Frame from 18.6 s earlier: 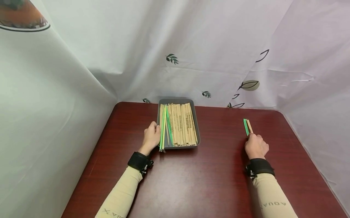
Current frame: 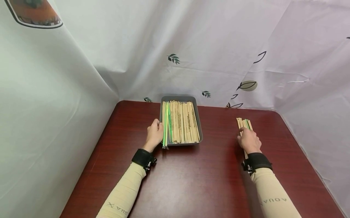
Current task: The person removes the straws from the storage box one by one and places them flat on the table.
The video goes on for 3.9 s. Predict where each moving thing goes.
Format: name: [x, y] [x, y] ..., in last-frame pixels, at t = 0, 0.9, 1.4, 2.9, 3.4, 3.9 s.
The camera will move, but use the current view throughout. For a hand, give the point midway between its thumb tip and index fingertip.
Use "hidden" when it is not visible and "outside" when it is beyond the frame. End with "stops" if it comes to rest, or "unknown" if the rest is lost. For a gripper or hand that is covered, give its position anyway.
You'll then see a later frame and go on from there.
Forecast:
brown paper-wrapped straw: hidden hidden hidden [199, 117] [225, 127] [238, 136]
right hand: [242, 134] [199, 114] [188, 123] [200, 116] [225, 124] [240, 136]

